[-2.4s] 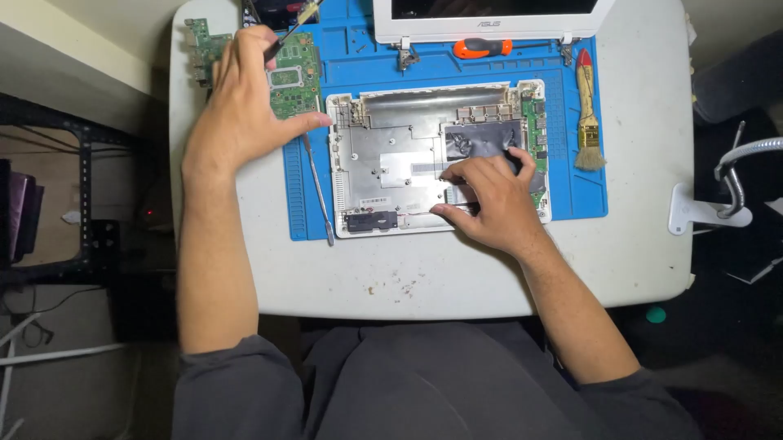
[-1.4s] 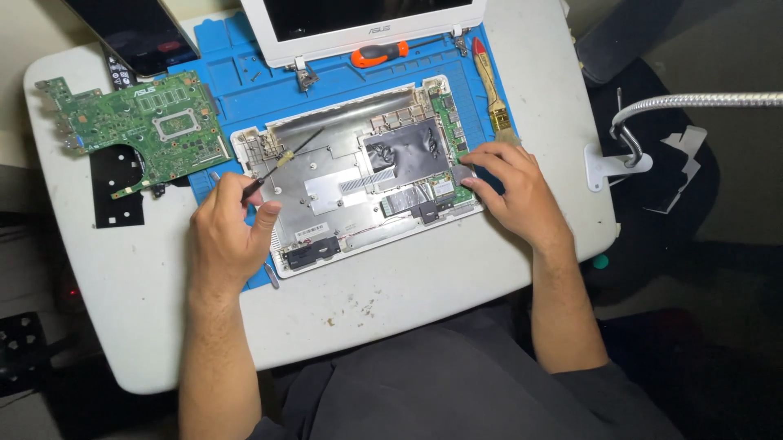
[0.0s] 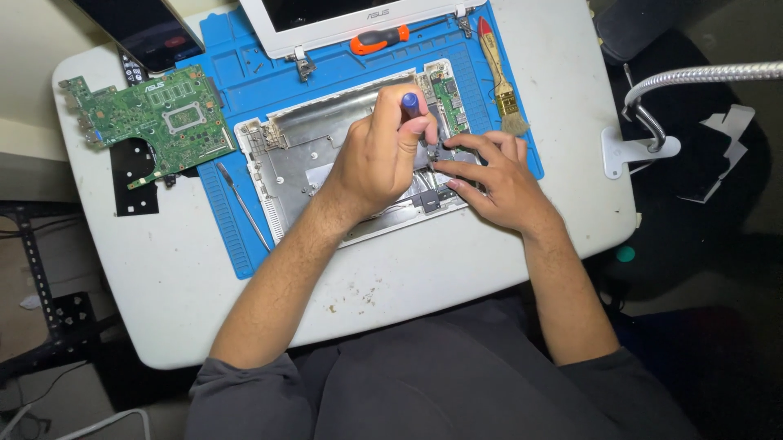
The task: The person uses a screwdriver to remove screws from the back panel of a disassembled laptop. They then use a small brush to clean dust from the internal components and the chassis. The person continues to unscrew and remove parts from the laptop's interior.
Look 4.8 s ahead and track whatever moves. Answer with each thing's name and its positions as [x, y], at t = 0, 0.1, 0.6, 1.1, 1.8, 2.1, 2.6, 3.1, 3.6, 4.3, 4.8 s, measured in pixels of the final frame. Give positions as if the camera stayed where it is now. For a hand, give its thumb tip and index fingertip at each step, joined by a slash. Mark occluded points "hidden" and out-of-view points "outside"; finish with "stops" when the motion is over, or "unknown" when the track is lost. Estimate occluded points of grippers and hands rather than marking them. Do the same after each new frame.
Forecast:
black precision screwdriver with blue cap: [414, 116] [414, 115] [423, 121] [468, 143] [480, 155] [482, 152] [477, 136] hidden hidden hidden hidden
left hand: [425, 116]/[427, 113] [425, 116]/[428, 113] [437, 125]/[439, 118] [464, 149]/[484, 135] [477, 157]/[497, 143] [479, 156]/[493, 142] [473, 150]/[481, 128] [493, 137]/[479, 164] [492, 133]/[482, 156] [464, 129]/[435, 156] [439, 171]/[437, 168]
right hand: [448, 180]/[436, 169] [448, 181]/[438, 170] [448, 181]/[437, 171] [448, 183]/[450, 169] [464, 159]/[464, 151] [480, 150]/[476, 165] [468, 143]/[469, 164] [468, 169]/[473, 173] [451, 177]/[459, 177] [450, 188]/[461, 182] [442, 192]/[457, 182]

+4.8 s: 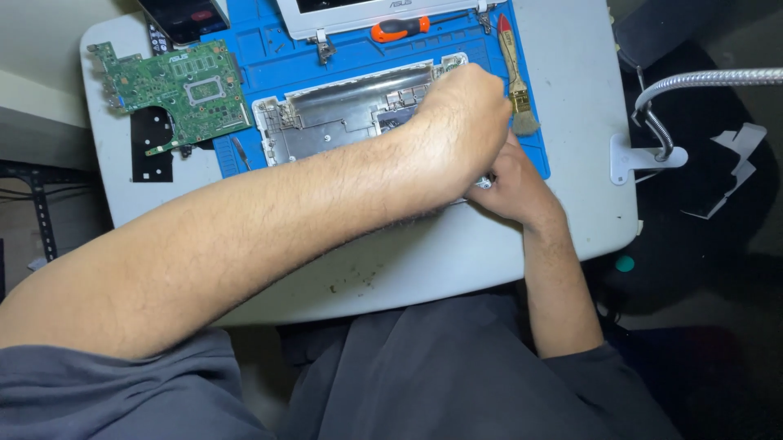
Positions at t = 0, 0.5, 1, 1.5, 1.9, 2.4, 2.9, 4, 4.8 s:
left hand: [448, 159]/[446, 156] [458, 137]/[455, 150] [472, 122]/[488, 134] [471, 139]/[467, 150] [465, 149]/[467, 152] [467, 130]/[463, 148] [474, 121]/[475, 147] [451, 129]/[458, 153] [347, 141]/[342, 148]
right hand: [448, 182]/[464, 174] [450, 186]/[456, 164] [450, 185]/[456, 164] [450, 184]/[454, 163] [447, 179]/[452, 158] [447, 178]/[451, 157] [448, 175]/[451, 155] [447, 170]/[448, 151] [439, 160]/[444, 159]

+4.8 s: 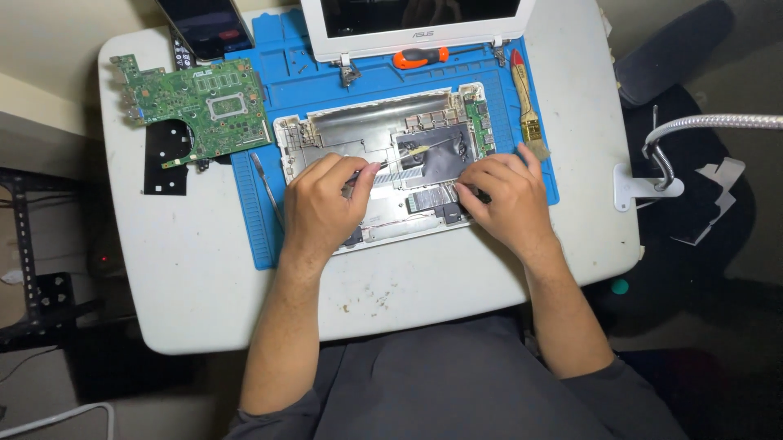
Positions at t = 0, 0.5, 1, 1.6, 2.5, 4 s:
black precision screwdriver with blue cap: [382, 166] [391, 179] [404, 178] [498, 133] [528, 156] [532, 160]
left hand: [374, 166]/[368, 172] [391, 177]/[383, 180] [411, 180]/[404, 173] [514, 140]/[505, 138] [530, 171]/[528, 168] [537, 171]/[533, 157]
right hand: [456, 186]/[461, 185] [446, 167]/[450, 167] [463, 163]/[464, 162] [480, 171]/[500, 157] [486, 185]/[505, 179] [490, 167]/[515, 144]

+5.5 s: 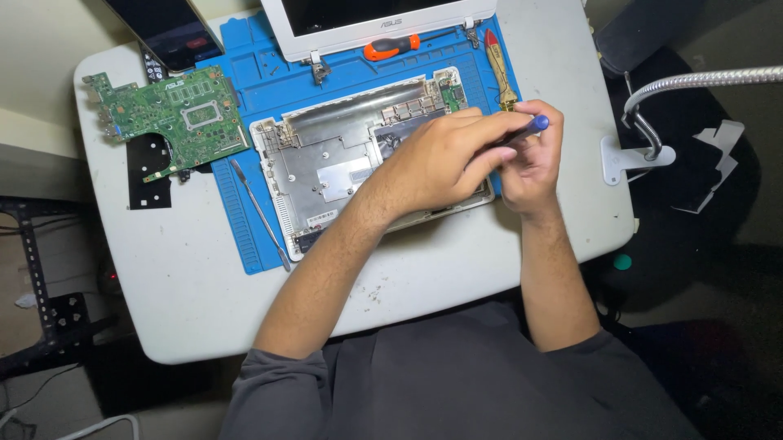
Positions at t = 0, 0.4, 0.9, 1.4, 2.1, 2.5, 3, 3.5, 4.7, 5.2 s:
black precision screwdriver with blue cap: [510, 138] [502, 142] [488, 129] [401, 103] [409, 106] [173, 77] [205, 100] [205, 102] [196, 48] [201, 51]
small wireless card with white label: hidden hidden hidden [451, 179] [451, 179] [446, 177] [443, 161] [308, 95] [282, 85] [282, 85]
left hand: [511, 153]/[526, 130] [507, 156]/[506, 135] [503, 142]/[485, 134] [411, 81]/[398, 83] [419, 85]/[407, 92] [110, 38]/[135, 64] [152, 76]/[182, 94] [151, 88]/[177, 99] [137, 15]/[166, 37] [147, 18]/[175, 38]
right hand: [496, 147]/[523, 115] [477, 147]/[516, 116] [508, 129]/[499, 114] [458, 161]/[457, 152] [456, 152]/[477, 135] [439, 193]/[443, 176] [438, 165]/[447, 160] [318, 94]/[317, 87] [503, 156]/[501, 150] [472, 137]/[471, 111]

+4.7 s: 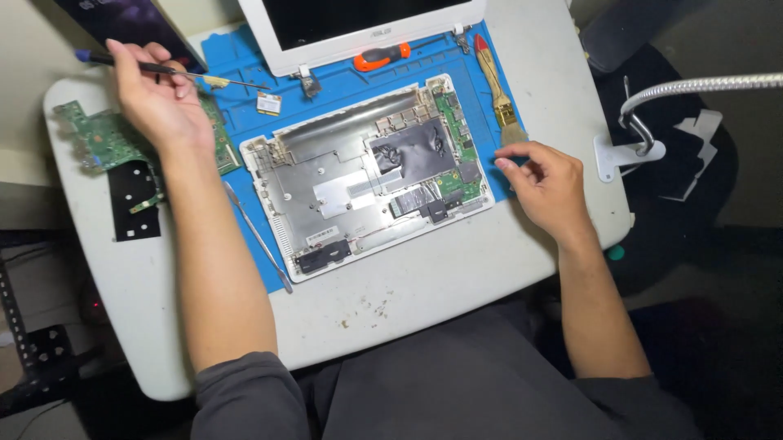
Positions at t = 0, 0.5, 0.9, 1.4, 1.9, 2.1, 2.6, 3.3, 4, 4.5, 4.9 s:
black precision screwdriver with blue cap: [175, 72] [181, 76] [189, 81] [192, 80] [192, 78] [254, 63] [446, 24] [446, 29] [471, 30] [454, 72] hidden
left hand: [110, 42]/[142, 62] [121, 46]/[153, 64] [129, 49]/[161, 68] [139, 47]/[166, 67] [132, 47]/[161, 68] [199, 16]/[217, 33] [459, 1]/[456, 14] [458, 9]/[454, 26] [479, 46]/outside [449, 9]/[456, 28] [460, 13]/[461, 36]
right hand: [499, 163]/[497, 157] [468, 147]/[465, 121] [459, 101]/[446, 82] [460, 103]/[447, 88] [461, 101]/[450, 92] [463, 103]/[453, 86] [458, 109]/[447, 86] stops

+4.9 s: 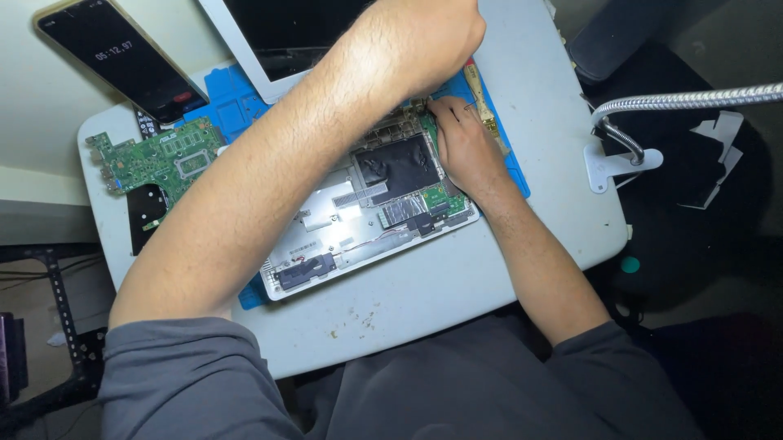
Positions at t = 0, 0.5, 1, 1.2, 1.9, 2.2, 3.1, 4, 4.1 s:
left hand: [431, 31]/[433, 53] [423, 43]/[415, 48] [439, 40]/[437, 52] [426, 42]/[430, 49] [429, 25]/[431, 33] [420, 50]/[425, 35] [429, 27]/[426, 44] [431, 36]/[431, 43] [430, 14]/[434, 41]
right hand: [446, 123]/[429, 103] [406, 140]/[440, 98] [411, 136]/[440, 101] stops

